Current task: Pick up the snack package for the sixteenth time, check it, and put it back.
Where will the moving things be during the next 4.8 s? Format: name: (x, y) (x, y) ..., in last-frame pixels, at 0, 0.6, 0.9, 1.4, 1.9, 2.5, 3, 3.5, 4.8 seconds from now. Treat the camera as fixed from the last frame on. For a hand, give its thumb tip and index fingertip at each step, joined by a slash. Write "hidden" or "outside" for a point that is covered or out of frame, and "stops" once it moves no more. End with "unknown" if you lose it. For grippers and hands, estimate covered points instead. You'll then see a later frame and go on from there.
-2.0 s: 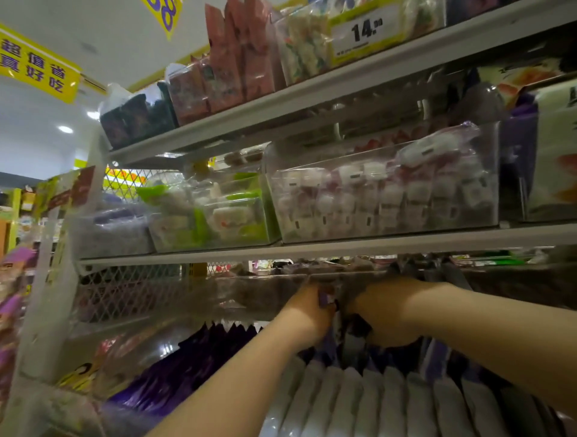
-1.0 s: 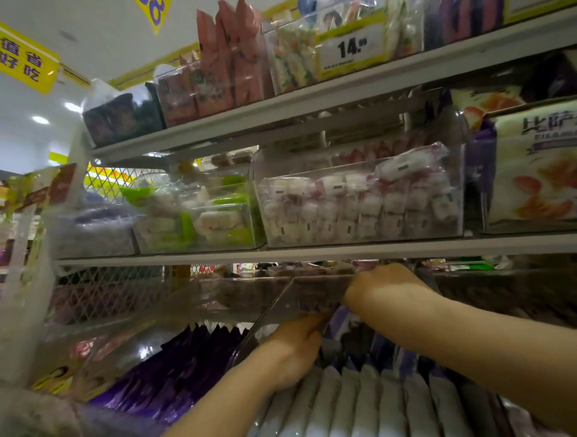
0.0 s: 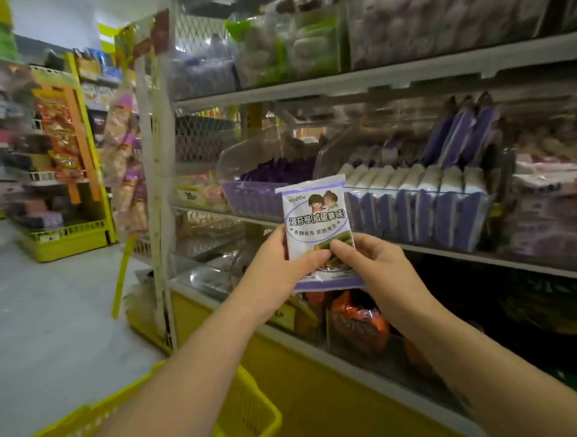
white and purple seaweed roll packet: (319, 234) (317, 316) (317, 322) (316, 333) (315, 338) (313, 310) (312, 298) (315, 311) (296, 306)
left hand: (329, 255)/(320, 225) (303, 288)/(313, 285) (297, 292)/(309, 291) (299, 299)/(311, 300) (289, 290)/(307, 296) (294, 318)/(303, 299) (311, 305)/(304, 278) (302, 311)/(292, 277) (268, 293)/(265, 282)
right hand: (329, 245)/(322, 235) (324, 294)/(311, 290) (324, 296)/(308, 293) (328, 298)/(312, 301) (332, 289)/(313, 299) (326, 317)/(309, 324) (315, 308)/(310, 309) (315, 309)/(321, 286) (333, 293)/(333, 287)

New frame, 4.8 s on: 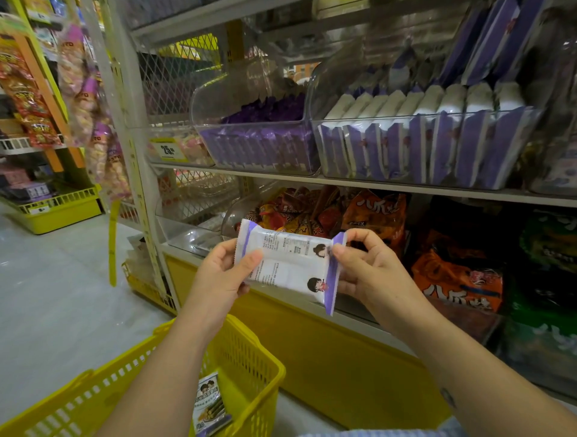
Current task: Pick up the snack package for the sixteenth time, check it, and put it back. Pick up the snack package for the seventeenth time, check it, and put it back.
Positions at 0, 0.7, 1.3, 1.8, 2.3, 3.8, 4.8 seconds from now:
white and purple seaweed roll packet: (290, 265) (292, 257) (275, 258) (292, 200) (342, 62) (364, 31) (356, 57)
white and purple seaweed roll packet: hidden hidden hidden hidden hidden (447, 32) (376, 122)
left hand: (258, 253)/(254, 242) (300, 278)/(267, 235) (257, 260)/(269, 252) (295, 230)/(266, 174) (347, 62)/(346, 12) (373, 53)/(383, 17) (375, 120)/(369, 96)
right hand: (331, 248)/(332, 242) (304, 283)/(310, 279) (300, 297)/(308, 294) (304, 243)/(297, 199) (399, 70)/(379, 57) (456, 15)/(437, 25) (424, 159)/(407, 92)

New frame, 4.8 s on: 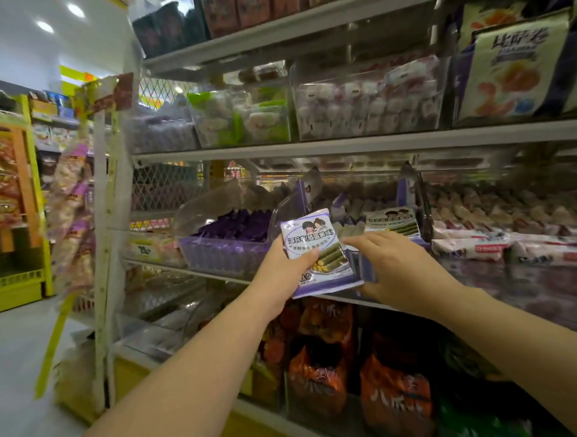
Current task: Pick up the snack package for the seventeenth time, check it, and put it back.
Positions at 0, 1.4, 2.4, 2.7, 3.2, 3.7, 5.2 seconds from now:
white and purple seaweed roll packet: (318, 253) (270, 385) (263, 390) (272, 375) (279, 351) (267, 362) (252, 359)
left hand: (317, 252)/(313, 234) (253, 348)/(262, 347) (233, 343)/(251, 347) (246, 356)/(261, 355) (261, 376)/(259, 342) (268, 367)/(286, 360) (251, 363)/(243, 338)
right hand: (353, 284)/(338, 236) (271, 358)/(263, 358) (272, 382)/(258, 382) (282, 387)/(268, 394) (287, 360)/(274, 357) (264, 381)/(273, 340) (289, 368)/(272, 364)

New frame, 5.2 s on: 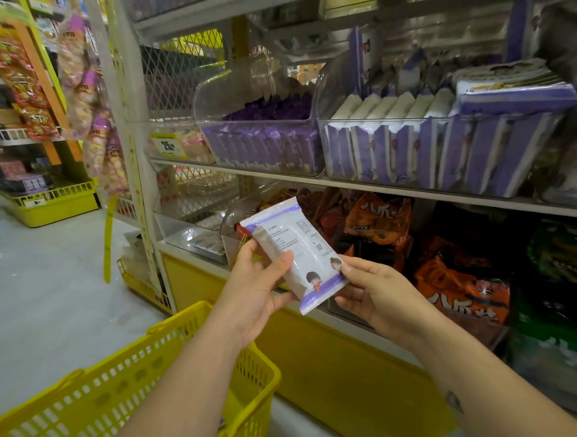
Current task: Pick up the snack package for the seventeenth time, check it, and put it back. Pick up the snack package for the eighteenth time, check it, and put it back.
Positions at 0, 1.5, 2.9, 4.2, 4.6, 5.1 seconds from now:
white and purple seaweed roll packet: (295, 254) (310, 257) (366, 70) (377, 67) (391, 42) (391, 67)
left hand: (295, 256)/(283, 233) (296, 268)/(306, 255) (387, 37)/outside (378, 64)/(391, 33) (431, 51)/(438, 50) (507, 103)/(520, 60)
right hand: (336, 265)/(318, 260) (316, 279)/(303, 247) (447, 26)/(445, 37) (439, 71)/(419, 79) (443, 71)/(438, 80) (452, 82)/(448, 89)

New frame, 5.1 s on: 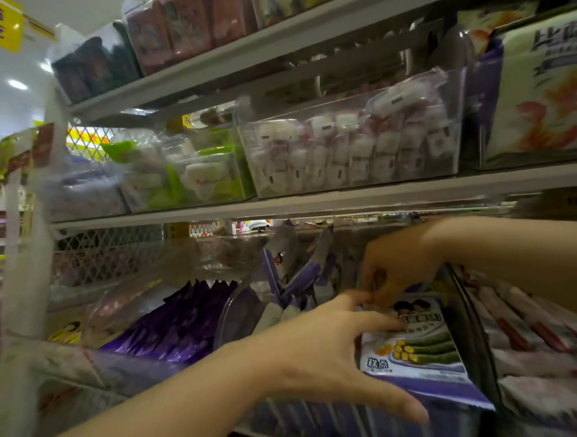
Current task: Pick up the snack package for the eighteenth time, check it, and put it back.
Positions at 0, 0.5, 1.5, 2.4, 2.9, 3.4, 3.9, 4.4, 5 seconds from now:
white and purple seaweed roll packet: (415, 344) (353, 315) outside outside outside outside outside outside outside
left hand: (417, 398)/(415, 312) (309, 324)/(341, 301) outside outside outside outside outside outside outside
right hand: (363, 306)/(362, 302) (374, 276)/(378, 273) outside outside outside outside outside outside outside

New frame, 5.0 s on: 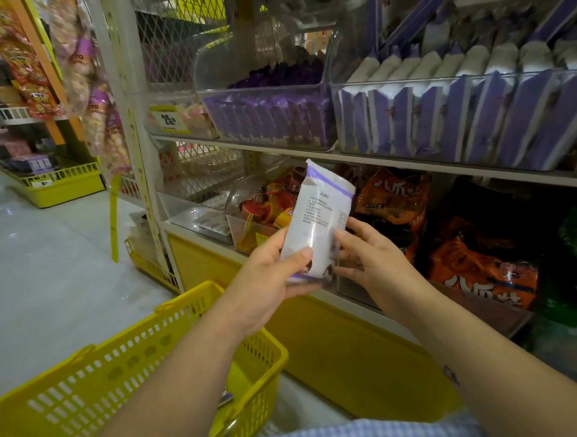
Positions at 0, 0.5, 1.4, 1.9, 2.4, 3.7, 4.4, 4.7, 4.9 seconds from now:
white and purple seaweed roll packet: (317, 223) (308, 246) (284, 224) (269, 219) (288, 217) (327, 230) (310, 239) stops
left hand: (316, 252)/(320, 224) (296, 232)/(296, 214) (255, 218)/(261, 203) (251, 215)/(266, 207) (258, 217)/(270, 206) (329, 263)/(321, 217) (280, 242)/(297, 239) (300, 232)/(309, 226) (299, 238)/(307, 219)
right hand: (332, 230)/(329, 216) (312, 253)/(313, 214) (331, 233)/(338, 229) (314, 252)/(316, 257) (335, 227)/(336, 229) (335, 222)/(316, 212) (315, 241)/(292, 223) stops

